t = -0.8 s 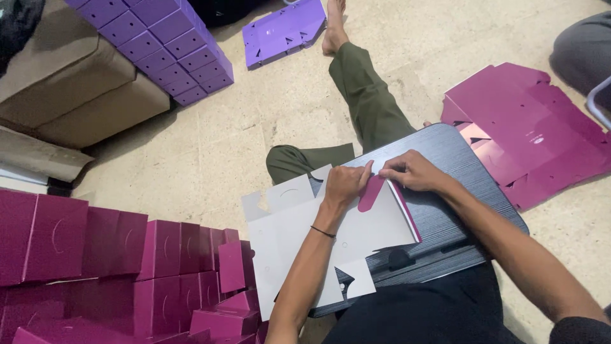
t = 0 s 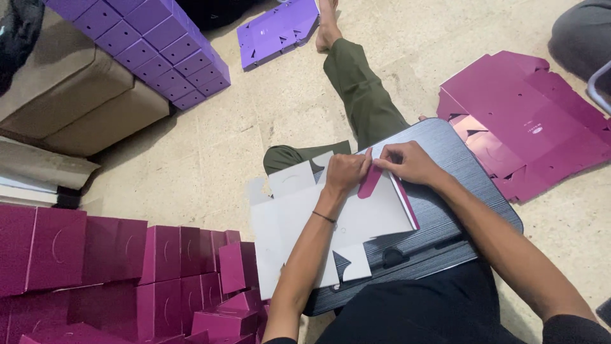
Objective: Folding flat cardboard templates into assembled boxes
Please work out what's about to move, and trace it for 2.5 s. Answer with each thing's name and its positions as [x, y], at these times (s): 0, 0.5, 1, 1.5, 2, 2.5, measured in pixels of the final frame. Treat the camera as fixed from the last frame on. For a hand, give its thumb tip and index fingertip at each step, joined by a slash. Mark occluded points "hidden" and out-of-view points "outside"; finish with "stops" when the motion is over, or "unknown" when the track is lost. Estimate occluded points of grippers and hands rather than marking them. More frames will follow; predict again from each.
white and magenta cardboard box template: [330, 219] [339, 212] [349, 201] [351, 197] stops
left hand: [370, 152]/[359, 171] [365, 148]/[357, 155] [372, 202]/[374, 178] [374, 196]/[377, 170] [364, 188]/[374, 171] [378, 202]/[375, 171]
right hand: [374, 163]/[381, 165] [384, 155]/[388, 157] [437, 122]/[436, 126] [419, 209]/[408, 203] [396, 212]/[399, 205] [378, 215]/[397, 198]

